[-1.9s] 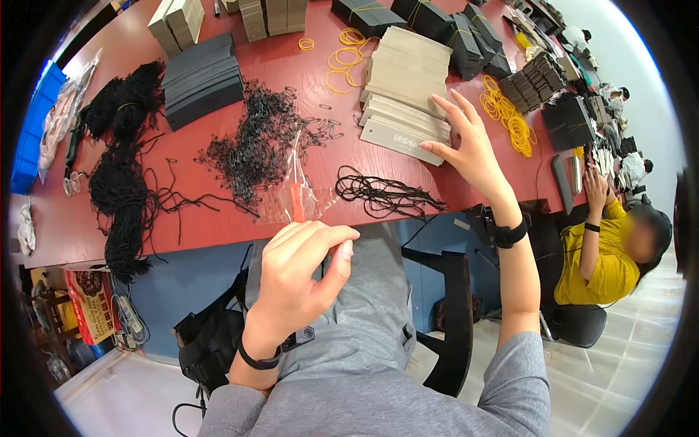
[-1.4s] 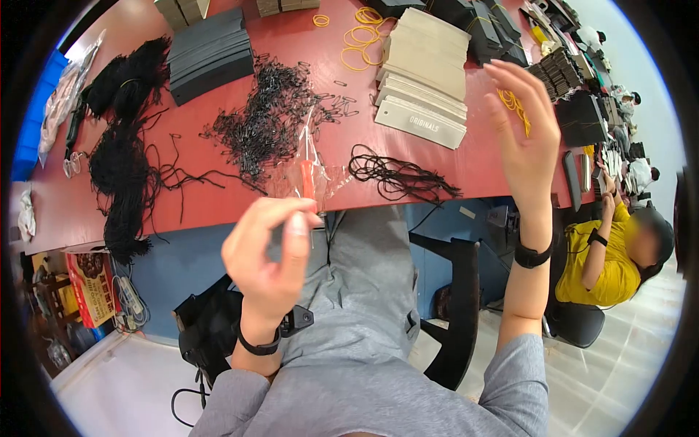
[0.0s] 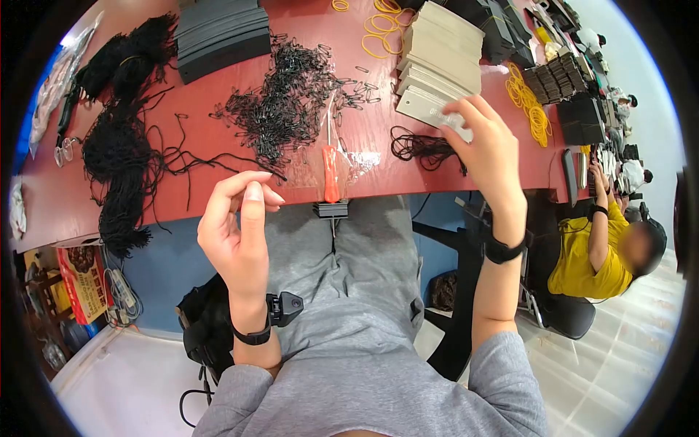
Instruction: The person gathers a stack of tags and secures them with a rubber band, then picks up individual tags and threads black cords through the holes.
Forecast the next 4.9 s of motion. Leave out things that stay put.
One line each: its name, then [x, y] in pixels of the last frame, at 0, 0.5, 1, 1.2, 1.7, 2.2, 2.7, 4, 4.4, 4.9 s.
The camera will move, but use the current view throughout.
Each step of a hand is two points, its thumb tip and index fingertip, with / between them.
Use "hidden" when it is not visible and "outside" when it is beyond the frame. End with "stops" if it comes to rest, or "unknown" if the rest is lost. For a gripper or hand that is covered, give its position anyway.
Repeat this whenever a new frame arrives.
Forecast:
beige paper tag: [433, 114] [431, 109] [428, 111] [429, 114] [430, 108] [433, 107] [516, 127] [333, 218] stops
black cord loop: hidden hidden hidden hidden hidden hidden hidden [418, 148] [445, 108] [357, 229]
right hand: [449, 133]/[453, 117] [440, 121]/[442, 101] [439, 125]/[440, 106] [441, 127]/[440, 108] [443, 125]/[440, 105] [445, 116]/[441, 90] [481, 142]/[490, 134] [408, 149]/[418, 144] [471, 108]/[469, 106] [377, 231]/[377, 220]

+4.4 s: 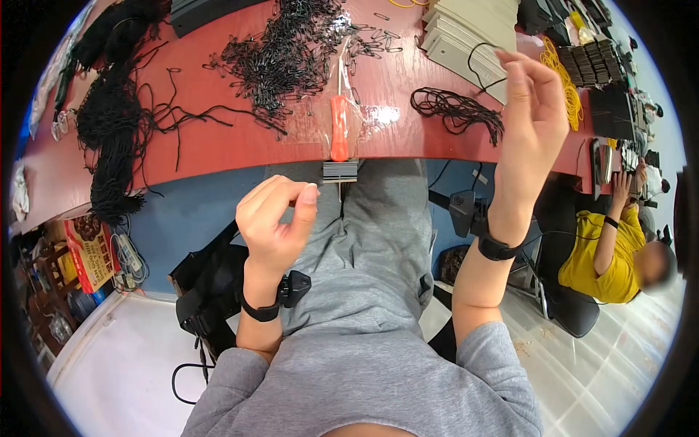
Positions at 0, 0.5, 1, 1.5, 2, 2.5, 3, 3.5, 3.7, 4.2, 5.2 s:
beige paper tag: [341, 180] [341, 180] [341, 180] [341, 180] [344, 179] [344, 183] [343, 183] [340, 194] [346, 192] [347, 195] hidden
black cord loop: [481, 63] [366, 196] [345, 195] [344, 199] [349, 195] [351, 196] [350, 196] hidden hidden hidden [337, 224]
black paper tag: hidden hidden hidden hidden hidden hidden hidden [342, 175] [341, 182] [344, 194] hidden
left hand: [311, 183]/[307, 195] [316, 200]/[317, 204] [329, 198]/[330, 198] [328, 199]/[328, 195] [331, 190]/[320, 183] [334, 189]/[323, 183] [330, 187]/[318, 179] [336, 194]/[323, 181] [340, 200]/[326, 190] [335, 205]/[332, 196] [339, 254]/[334, 251]
right hand: [511, 67]/[508, 65] [391, 199]/[391, 187] [354, 197]/[356, 194] [353, 200]/[350, 203] [351, 198]/[349, 202] [351, 200]/[350, 205] [351, 201]/[349, 206] [352, 201]/[350, 206] [351, 200]/[349, 206] [348, 203]/[347, 210] [341, 207]/[338, 203]

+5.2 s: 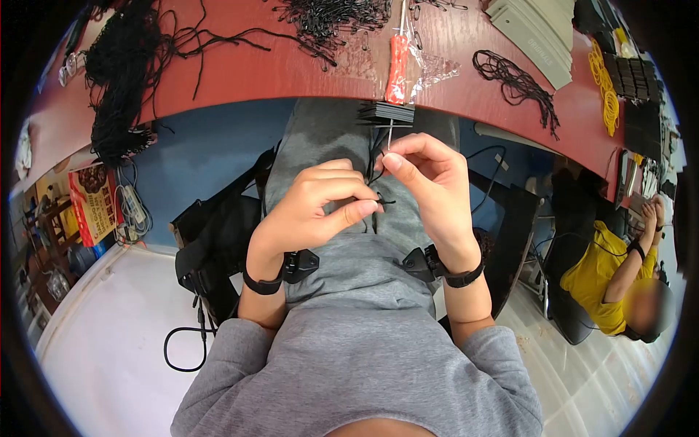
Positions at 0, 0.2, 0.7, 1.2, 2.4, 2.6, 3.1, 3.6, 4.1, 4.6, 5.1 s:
beige paper tag: hidden hidden hidden [376, 188] [388, 196] [393, 199] [400, 205] [406, 223] [393, 205] [419, 212] [448, 220]
black cord loop: [378, 178] [385, 193] [382, 182] [456, 171] [464, 176] [478, 177] [464, 189] [478, 199] [457, 191] [544, 212] [473, 225]
black paper tag: hidden hidden hidden hidden hidden hidden [422, 200] [430, 206] [438, 210] [445, 215] [447, 224]
left hand: [375, 213]/[369, 209] [370, 211]/[364, 212] [377, 195]/[370, 192] [376, 214]/[381, 165] [408, 208]/[415, 188] [405, 209]/[420, 181] [420, 223]/[438, 188] [427, 238]/[443, 217] [417, 227]/[418, 200] [440, 244]/[447, 204] [456, 223]/[473, 181]
right hand: [387, 159]/[383, 154] [411, 165]/[397, 165] [384, 202]/[369, 177] [495, 163]/[490, 160] [533, 151]/[519, 148] [554, 151]/[532, 149] [557, 143]/[533, 147] [588, 160]/[574, 153] [567, 173]/[540, 172] [577, 195]/[546, 191] [578, 208]/[558, 211]

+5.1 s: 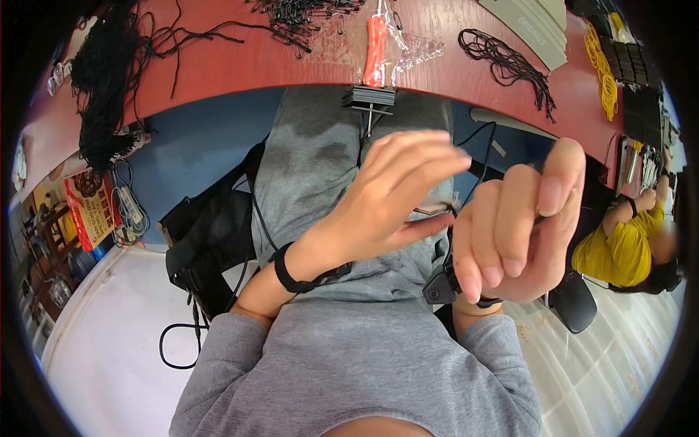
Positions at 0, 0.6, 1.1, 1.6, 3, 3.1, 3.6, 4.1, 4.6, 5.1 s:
beige paper tag: [430, 208] [420, 227] [416, 206] [403, 206] [602, 94] stops
black cord loop: [454, 213] [482, 212] [454, 215] hidden hidden hidden hidden hidden hidden hidden
black cord loop: hidden hidden hidden hidden hidden hidden [571, 49] [513, 25] [487, 26] [492, 26]
small bundle of black cords: [509, 61] [509, 61] [509, 61] [509, 61] [505, 56] [506, 54] [516, 57] [504, 48] [497, 46] [494, 44]
left hand: [445, 211]/[460, 165] [439, 253]/[452, 210] [426, 246]/[435, 211] [429, 235]/[440, 203] [339, 120]/[337, 92] [338, 119]/[335, 94] [339, 117]/[336, 95] [346, 119]/[343, 102] stops
right hand: [576, 192]/[553, 196] [600, 169]/[582, 176] [600, 193]/[580, 191] [444, 207]/[450, 181] [498, 50]/[503, 42] [534, 43]/[537, 40] [606, 52]/[600, 45] [532, 37]/[534, 28] [492, 37]/[496, 30] [488, 28]/[494, 23]

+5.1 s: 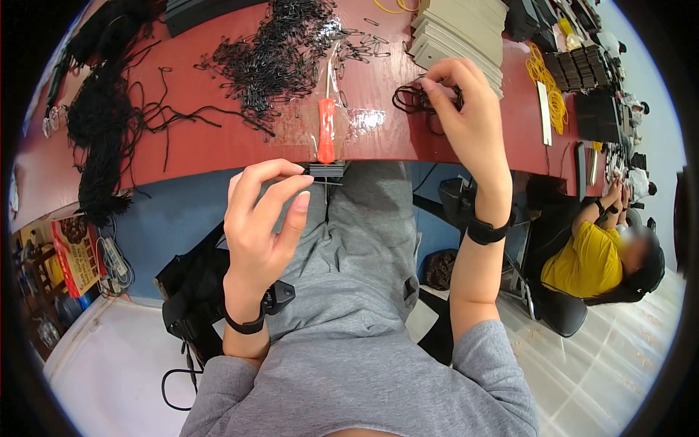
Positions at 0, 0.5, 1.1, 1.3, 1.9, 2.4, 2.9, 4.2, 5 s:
beige paper tag: [435, 60] [435, 60] [457, 75] [457, 78] [338, 239] [327, 212] [326, 181] [327, 179] hidden
black cord loop: [426, 85] [514, 84] [488, 82] [486, 83] [381, 228] [363, 206] [318, 205] [341, 198] [336, 209]
small bundle of black cords: [428, 102] [435, 115] stops
black paper tag: hidden hidden hidden hidden hidden hidden [327, 175] [327, 176] [302, 207]
left hand: [304, 194]/[303, 180] [309, 195]/[307, 181] [298, 191]/[299, 180] [301, 191]/[302, 181] [307, 235]/[326, 216] [314, 207]/[309, 203] [305, 198]/[304, 197] [308, 188]/[304, 179] [320, 235]/[332, 222]
right hand: [422, 89]/[427, 83] [592, 98]/[580, 89] [467, 86]/[484, 76] [465, 88]/[483, 77] [359, 241]/[367, 222] [358, 209]/[358, 200] [323, 203]/[315, 191] [338, 202]/[340, 203] [341, 226]/[344, 229]

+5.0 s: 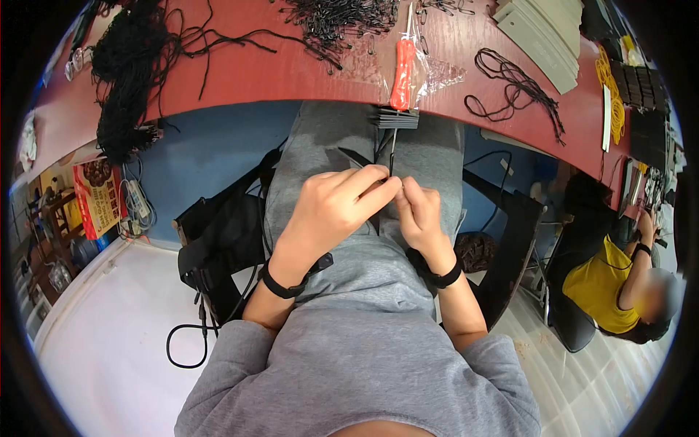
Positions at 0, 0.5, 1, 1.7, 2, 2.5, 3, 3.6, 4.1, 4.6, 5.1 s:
beige paper tag: hidden hidden hidden hidden hidden hidden hidden [289, 177] [326, 178] [333, 170] [416, 156]
black cord loop: [391, 167] [388, 170] [386, 176] [411, 183] [403, 188] [379, 184] [434, 184] [428, 214] [413, 191] [413, 207] hidden
black paper tag: [357, 157] hidden hidden hidden hidden hidden hidden hidden hidden [333, 172] [416, 160]
left hand: [372, 192]/[390, 180] [387, 203]/[387, 196] [378, 213]/[377, 199] [369, 219]/[365, 212] [370, 206]/[366, 200] [374, 196]/[367, 182] [379, 209]/[377, 200] [371, 206]/[379, 190] [389, 196]/[392, 164] [398, 207]/[379, 227] [427, 205]/[426, 306]
right hand: [394, 187]/[396, 190] [398, 163]/[400, 148] [398, 158]/[392, 160] [453, 160]/[447, 170] [438, 192]/[412, 182] [387, 191]/[384, 177] [526, 165]/[504, 170] [531, 200]/[523, 205] [400, 206]/[415, 175] [397, 211]/[397, 194] [503, 184]/[511, 166]

